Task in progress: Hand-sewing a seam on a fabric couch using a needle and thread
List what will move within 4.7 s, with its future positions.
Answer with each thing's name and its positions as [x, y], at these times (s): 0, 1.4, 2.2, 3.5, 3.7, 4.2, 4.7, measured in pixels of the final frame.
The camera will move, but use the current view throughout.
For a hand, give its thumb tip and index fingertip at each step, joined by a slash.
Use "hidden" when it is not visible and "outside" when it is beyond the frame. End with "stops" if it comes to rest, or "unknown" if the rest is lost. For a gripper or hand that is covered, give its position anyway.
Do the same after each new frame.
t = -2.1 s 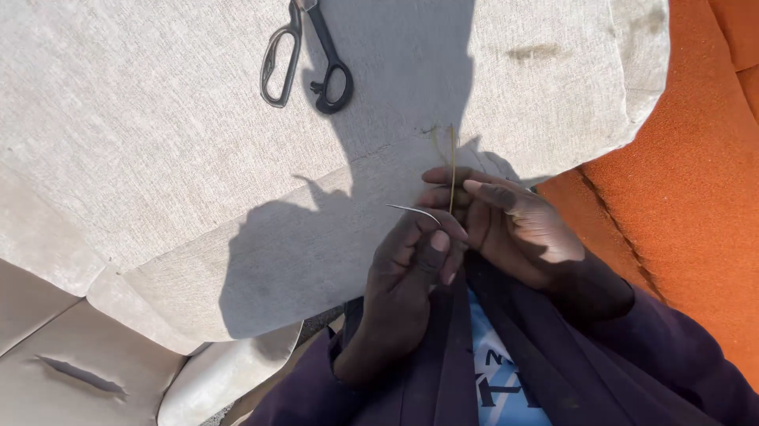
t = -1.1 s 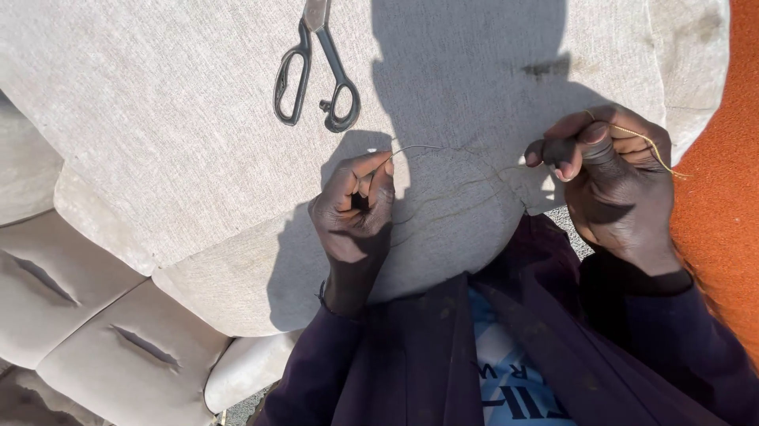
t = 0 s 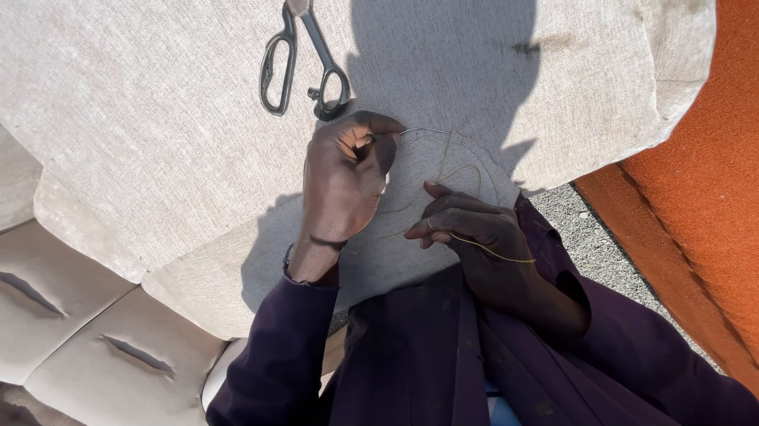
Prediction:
curved metal needle: [420, 129] [363, 260] [430, 119] [494, 150] [478, 126] [186, 213] [18, 327]
yellow sewing thread: [451, 183] [514, 129] [455, 209] [442, 217] [478, 210] [365, 225] [301, 223]
left hand: [391, 138]/[405, 138] [384, 264]/[403, 262] [405, 136]/[402, 136] [492, 147]/[499, 132] [514, 150]/[518, 162] [219, 210]/[240, 204] [50, 319]/[73, 300]
right hand: [434, 230]/[416, 235] [596, 150]/[552, 137] [422, 266]/[396, 254] [410, 285]/[422, 292] [435, 252]/[400, 236] [493, 184]/[467, 162] [451, 247]/[435, 199]

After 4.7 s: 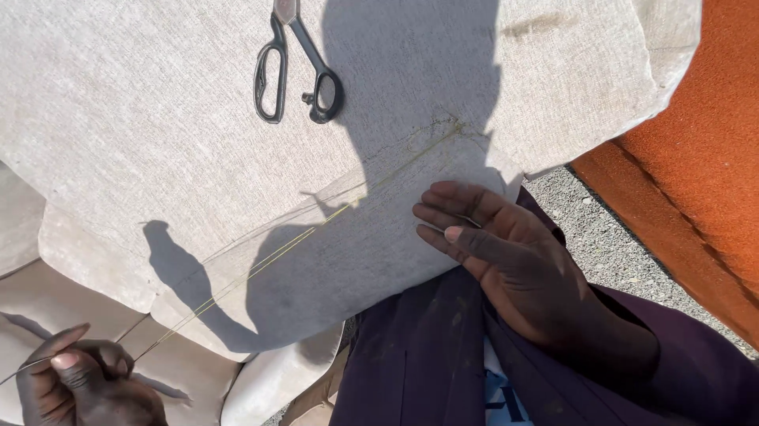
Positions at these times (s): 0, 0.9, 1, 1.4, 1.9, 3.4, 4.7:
curved metal needle: [26, 367] [434, 148] [435, 134] [428, 121] [431, 126] [495, 212] [444, 119]
yellow sewing thread: [302, 237] [304, 193] [305, 196] [290, 169] [294, 164] [431, 152] [448, 182]
left hand: [57, 355]/[80, 335] [398, 159]/[406, 141] [398, 157]/[399, 146] [398, 139]/[402, 133] [398, 148]/[408, 130] [521, 219]/[532, 243] [415, 131]/[423, 129]
right hand: [452, 241]/[432, 196] [559, 125]/[541, 144] [558, 130]/[525, 137] [443, 214]/[417, 213] [434, 218]/[410, 218] [499, 218]/[476, 210] [444, 275]/[413, 260]

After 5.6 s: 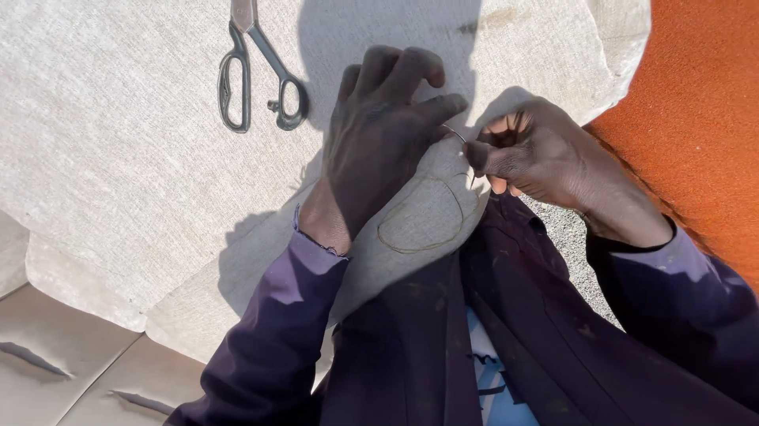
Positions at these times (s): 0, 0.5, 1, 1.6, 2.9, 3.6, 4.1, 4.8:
curved metal needle: [463, 140] [382, 161] [156, 210] [405, 121] [417, 115] [411, 113] [417, 113] [449, 136]
yellow sewing thread: [427, 219] [439, 160] [410, 206] [437, 183] [412, 183] [426, 171] [429, 174] [417, 222]
left hand: [453, 126]/[454, 107] [408, 186]/[425, 191] [185, 212]/[204, 204] [375, 137]/[376, 132] [394, 124]/[400, 126] [382, 122]/[389, 125] [386, 119]/[394, 123] [413, 118]/[403, 126]
right hand: [464, 147]/[479, 175] [454, 177]/[425, 176] [523, 125]/[498, 134] [530, 136]/[499, 135] [405, 222]/[384, 221] [402, 223]/[378, 219] [405, 225]/[380, 220] [422, 295]/[411, 284]

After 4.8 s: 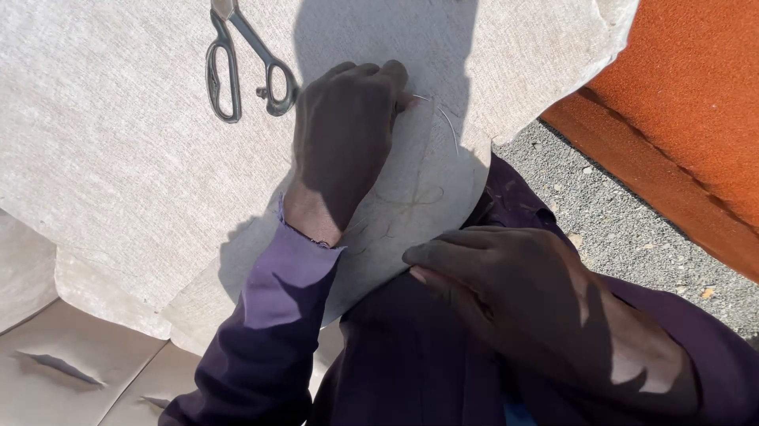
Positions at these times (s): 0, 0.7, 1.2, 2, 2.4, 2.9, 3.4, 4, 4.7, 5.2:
curved metal needle: [441, 110] [504, 177] [308, 199] [413, 89] [414, 91] [452, 101] [523, 164] [310, 207] [418, 107] [429, 90]
yellow sewing thread: [414, 199] [432, 199] [431, 209] [442, 175] [436, 177] [429, 190] [444, 218] [430, 203] [444, 189] [429, 183]
left hand: [404, 95]/[394, 104] [483, 136]/[494, 144] [281, 211]/[299, 208] [383, 113]/[387, 108] [388, 107]/[393, 109] [428, 94]/[408, 103] [484, 126]/[508, 121] [293, 207]/[311, 210] [384, 130]/[388, 120] [403, 97]/[404, 95]
right hand: [421, 269]/[411, 260] [509, 153]/[490, 206] [517, 112]/[485, 115] [430, 286]/[400, 292] [423, 279]/[389, 285] [509, 84]/[502, 118] [517, 150]/[522, 179] [533, 99]/[503, 98] [473, 233]/[441, 227] [434, 228]/[407, 221]

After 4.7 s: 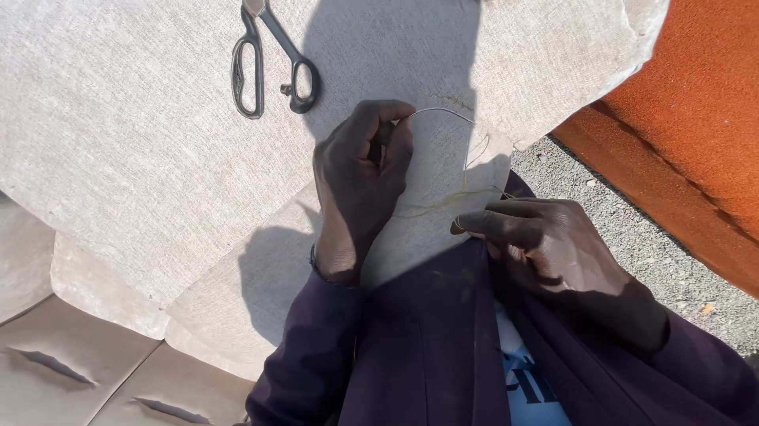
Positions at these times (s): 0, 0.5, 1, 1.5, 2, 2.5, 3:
curved metal needle: [440, 109] [452, 93] [452, 93] [476, 116] [488, 130] [530, 182] [446, 183]
yellow sewing thread: [463, 192] [446, 186] [446, 182] [442, 176] [428, 207] [388, 161] [411, 157]
left hand: [405, 131]/[410, 121] [426, 98]/[427, 97] [422, 95]/[429, 90] [441, 110]/[454, 108] [458, 115]/[449, 115] [522, 153]/[556, 121] [473, 178]/[499, 184]
right hand: [488, 238]/[457, 231] [448, 232]/[421, 225] [441, 226]/[426, 231] [415, 240]/[414, 235] [513, 147]/[522, 173] [532, 177]/[549, 203] [488, 185]/[460, 198]

